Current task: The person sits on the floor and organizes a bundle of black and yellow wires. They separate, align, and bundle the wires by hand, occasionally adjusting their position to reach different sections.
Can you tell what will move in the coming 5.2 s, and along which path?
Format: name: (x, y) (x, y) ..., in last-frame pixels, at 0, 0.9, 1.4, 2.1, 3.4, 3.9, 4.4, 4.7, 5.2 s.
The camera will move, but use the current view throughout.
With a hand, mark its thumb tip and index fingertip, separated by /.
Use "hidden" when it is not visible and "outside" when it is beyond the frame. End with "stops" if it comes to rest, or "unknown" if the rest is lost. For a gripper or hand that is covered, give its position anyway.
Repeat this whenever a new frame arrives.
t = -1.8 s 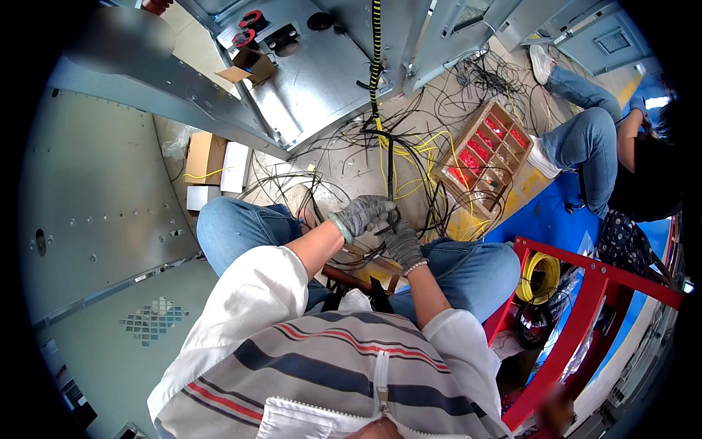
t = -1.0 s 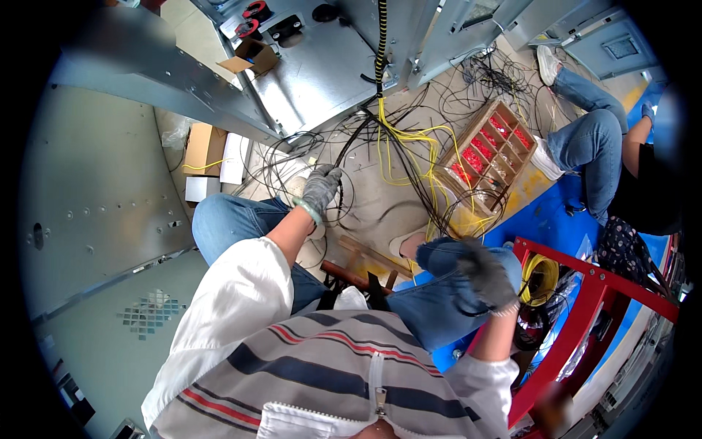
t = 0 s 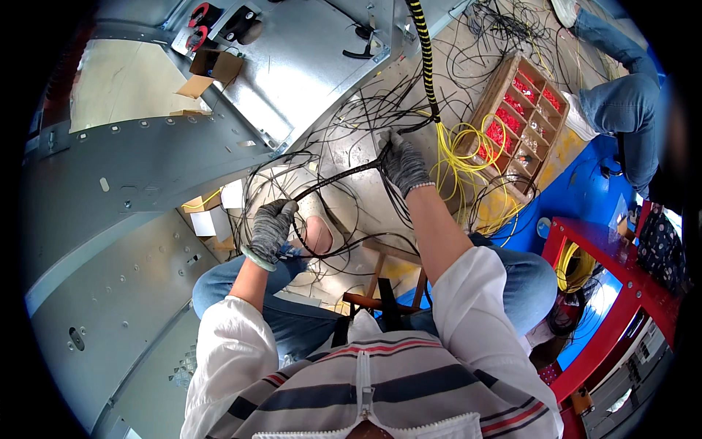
black and yellow wire bundle: (351, 171) (346, 178) (367, 169) (388, 175) (385, 185) (368, 181) (377, 186) (383, 189) (384, 178)
black spiral cable wrap: (351, 244) (374, 243) (388, 247) hidden (424, 249) (536, 325) (407, 242) (390, 283) (419, 244)
left hand: (294, 204)/(294, 206) (307, 214)/(303, 217) (348, 207)/(348, 204) (387, 223)/(384, 217) (379, 221)/(380, 225) (365, 212)/(370, 211) (383, 217)/(389, 215) (389, 218)/(397, 217) (391, 199)/(394, 202)
right hand: (393, 136)/(392, 134) (372, 167)/(370, 166) (384, 198)/(384, 197) (372, 239)/(365, 232) (439, 271)/(428, 258) unknown

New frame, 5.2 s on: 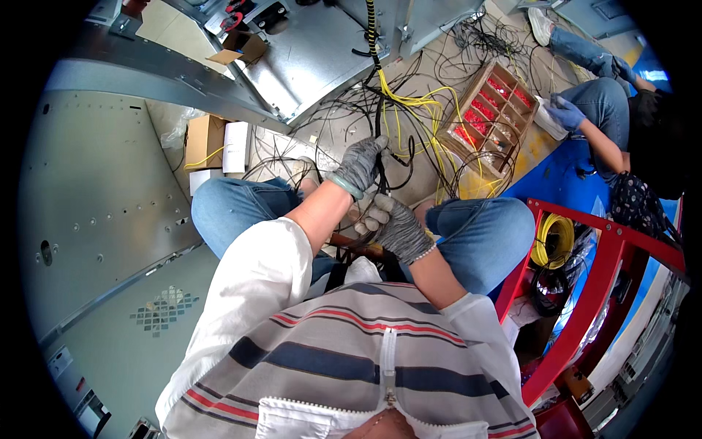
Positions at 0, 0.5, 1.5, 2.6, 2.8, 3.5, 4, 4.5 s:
black and yellow wire bundle: (378, 121) (380, 129) (377, 134) (371, 131) (369, 135) (359, 132) (361, 135) (373, 135)
black spiral cable wrap: (406, 170) (410, 159) (478, 179) (472, 203) (452, 201) (463, 178) (441, 171) (412, 168)
left hand: (383, 138)/(385, 143) (389, 156)/(390, 160) (380, 163)/(386, 166) (381, 155)/(384, 157) (378, 165)/(376, 169) (364, 160)/(368, 163) (372, 160)/(373, 162) (382, 163)/(382, 171)
right hand: (380, 200)/(372, 202) (380, 196)/(379, 192) (556, 199)/(534, 180) (371, 195)/(364, 202) (388, 191)/(388, 188) (547, 196)/(520, 181) (497, 195)/(507, 172) (389, 198)/(392, 196)

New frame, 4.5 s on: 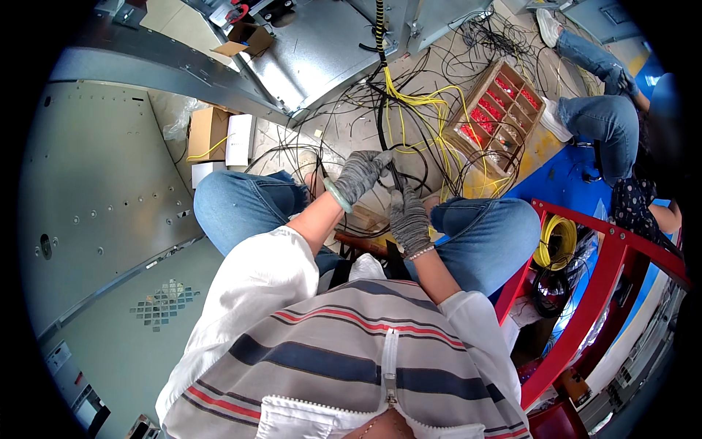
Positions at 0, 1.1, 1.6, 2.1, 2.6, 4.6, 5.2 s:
black and yellow wire bundle: (381, 130) (368, 130) (381, 131) (382, 134) (381, 134) (369, 129) (353, 123)
black spiral cable wrap: (419, 165) (474, 191) (425, 175) (417, 174) (417, 174) (434, 178) (490, 189)
left hand: (389, 159)/(388, 166) (377, 160)/(378, 164) (386, 165)/(381, 163) (390, 172)/(388, 179) (394, 176)/(397, 180) (374, 161)/(373, 166) (356, 156)/(357, 158)
right hand: (395, 194)/(398, 192) (538, 202)/(550, 186) (375, 196)/(376, 191) (379, 196)/(378, 198) (388, 199)/(388, 190) (459, 187)/(457, 183) (645, 243)/(637, 225)

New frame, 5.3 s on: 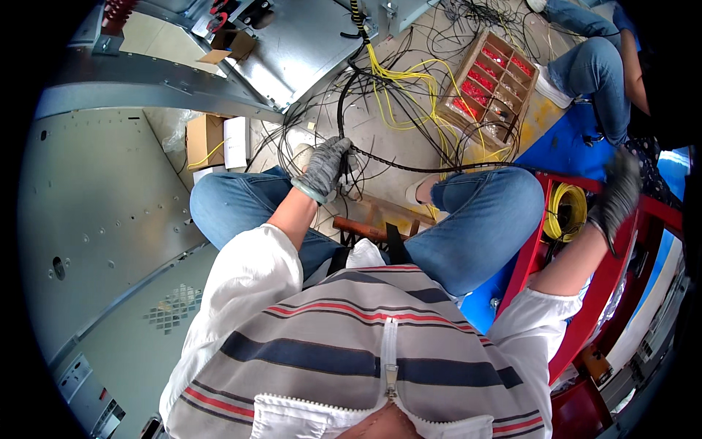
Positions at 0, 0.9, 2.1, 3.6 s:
black and yellow wire bundle: (341, 110) (361, 114) (353, 107) (360, 104)
black spiral cable wrap: (472, 167) (439, 143) (433, 152) (434, 151)
left hand: (347, 142)/(350, 144) (372, 143)/(370, 152) (358, 124)/(356, 136) (367, 119)/(367, 132)
right hand: (621, 151)/(615, 145) (390, 184)/(388, 171) (378, 195)/(373, 177) (374, 194)/(376, 180)

